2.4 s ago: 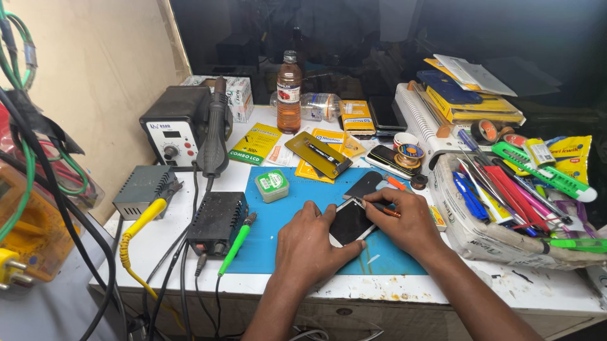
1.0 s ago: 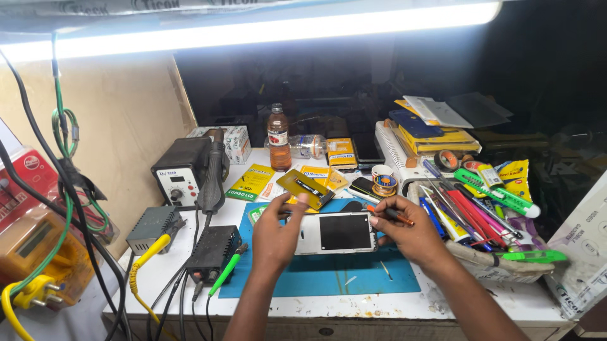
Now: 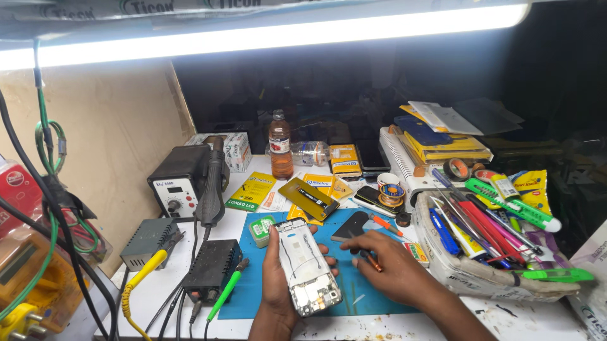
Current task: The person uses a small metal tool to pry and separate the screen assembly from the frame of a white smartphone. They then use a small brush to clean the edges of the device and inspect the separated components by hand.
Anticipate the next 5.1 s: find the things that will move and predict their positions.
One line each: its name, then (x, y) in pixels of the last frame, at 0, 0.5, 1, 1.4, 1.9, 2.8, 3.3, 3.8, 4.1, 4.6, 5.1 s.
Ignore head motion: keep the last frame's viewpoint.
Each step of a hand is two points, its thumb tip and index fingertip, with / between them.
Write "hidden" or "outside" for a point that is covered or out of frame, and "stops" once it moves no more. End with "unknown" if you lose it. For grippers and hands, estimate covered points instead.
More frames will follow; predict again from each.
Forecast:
white smartphone frame with black panel: (305, 267) (308, 264) (312, 267) (305, 265) (293, 263) (330, 272) stops
small orange-handled metal tool: (370, 259) (365, 259) (368, 244) (370, 233) (385, 223) (392, 255) (402, 295) (399, 295) (403, 298) (406, 301) (406, 305)
left hand: (268, 228)/(315, 228) (279, 228)/(318, 231) (330, 249)/(331, 241) (321, 247)/(319, 238) (247, 236)/(309, 231) (321, 253)/(294, 235) (320, 245)/(299, 237) stops
right hand: (354, 263)/(343, 244) (345, 262)/(346, 260) (348, 245)/(353, 239) (355, 227)/(362, 226) (370, 213)/(373, 210) (370, 247)/(369, 242) (377, 289)/(381, 287) (378, 290)/(382, 291) (381, 291)/(385, 292) (383, 296)/(387, 297) (383, 298)/(388, 301)

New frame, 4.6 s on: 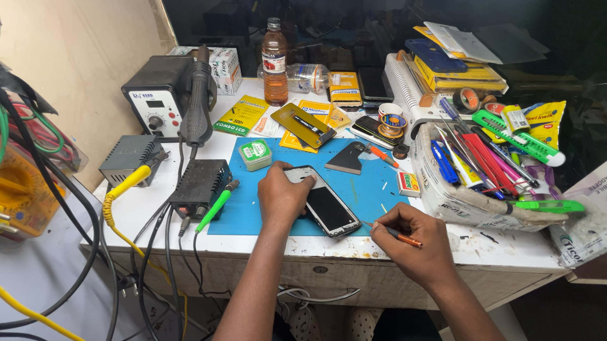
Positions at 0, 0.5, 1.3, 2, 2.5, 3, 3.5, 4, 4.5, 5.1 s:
small orange-handled metal tool: (398, 235) (399, 238) (385, 236) (390, 220) (391, 218) (388, 214) (376, 215) (383, 221) (374, 222) (375, 215)
right hand: (376, 229)/(380, 231) (376, 230)/(381, 234) (364, 223)/(371, 225) (369, 218)/(374, 220) (371, 217)/(376, 222) (365, 212)/(374, 218) (355, 208)/(362, 213) (362, 212)/(366, 216) (354, 213)/(360, 215) (352, 208)/(360, 212)

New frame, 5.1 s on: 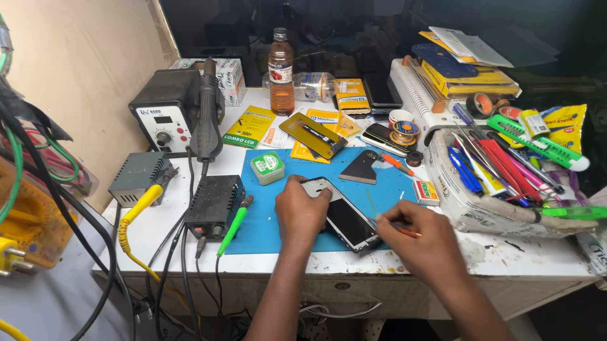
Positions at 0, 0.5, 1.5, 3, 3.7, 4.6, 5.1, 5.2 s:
small orange-handled metal tool: (400, 228) (383, 217) (375, 204) (383, 189) (412, 240) (406, 244) (397, 236) (405, 237)
right hand: (376, 221)/(384, 225) (365, 210)/(374, 214) (355, 200)/(364, 201) (362, 199)/(373, 201) (390, 234)/(391, 223) (386, 241)/(386, 231) (374, 232)/(380, 224) (382, 236)/(387, 226)

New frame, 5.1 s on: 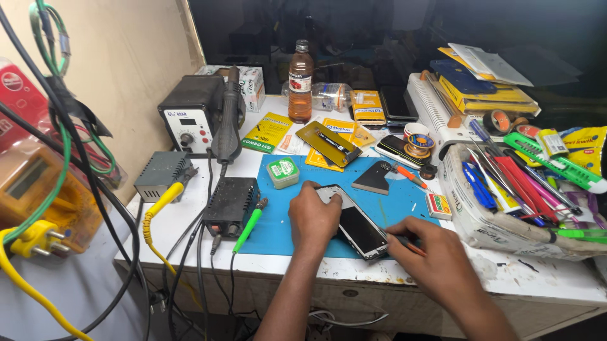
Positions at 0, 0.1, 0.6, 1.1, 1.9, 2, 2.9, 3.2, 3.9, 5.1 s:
white smartphone frame with black panel: (354, 222) (353, 223) (351, 220) (350, 221) (349, 220) (348, 221) (349, 221) (352, 224) (351, 225) (332, 223)
small orange-handled metal tool: (408, 244) (417, 246) (386, 225) (392, 221) (373, 205) (362, 201) (364, 196) (361, 192) (386, 186) (405, 224)
left hand: (337, 197)/(318, 188) (336, 196)/(319, 190) (336, 195)/(316, 187) (335, 196)/(317, 190) (336, 196)/(316, 189) (337, 196)/(316, 189) (336, 197)/(316, 189) (337, 195)/(317, 188) (343, 197)/(320, 187) (370, 225)/(344, 178)
right hand: (385, 239)/(391, 232) (393, 244)/(399, 235) (373, 226)/(375, 215) (374, 225)/(378, 212) (359, 210)/(362, 200) (351, 205)/(355, 195) (351, 202)/(355, 192) (349, 195)/(350, 185) (367, 184)/(366, 174) (387, 219)/(390, 214)

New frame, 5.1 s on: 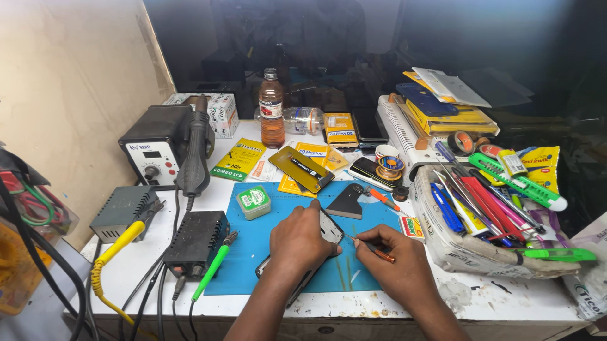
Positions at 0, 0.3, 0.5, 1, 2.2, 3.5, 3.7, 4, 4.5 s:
small orange-handled metal tool: (377, 251) (373, 251) (371, 252) (360, 252) (363, 244) (370, 252) (359, 242) stops
left hand: (341, 255)/(313, 205) (338, 253)/(312, 207) (336, 253)/(310, 201) (338, 251)/(311, 218) (334, 251)/(307, 216) (333, 256)/(305, 220) stops
right hand: (359, 247)/(361, 241) (354, 249)/(357, 242) (352, 250)/(357, 245) (345, 249)/(352, 243) (345, 239)/(348, 235) (352, 246)/(356, 243) (343, 239)/(348, 238) (344, 239)/(349, 235) (342, 241)/(346, 233)

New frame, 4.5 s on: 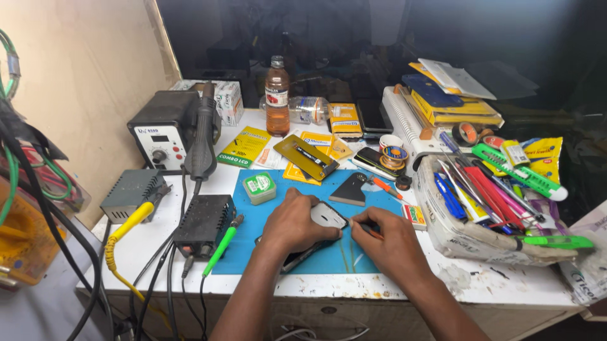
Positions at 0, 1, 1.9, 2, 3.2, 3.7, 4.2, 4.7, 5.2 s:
small orange-handled metal tool: (368, 224) (366, 224) (356, 217) (343, 208) stops
right hand: (350, 225)/(354, 218) (347, 221)/(352, 216) (343, 218)/(345, 211) (331, 211)/(334, 202) stops

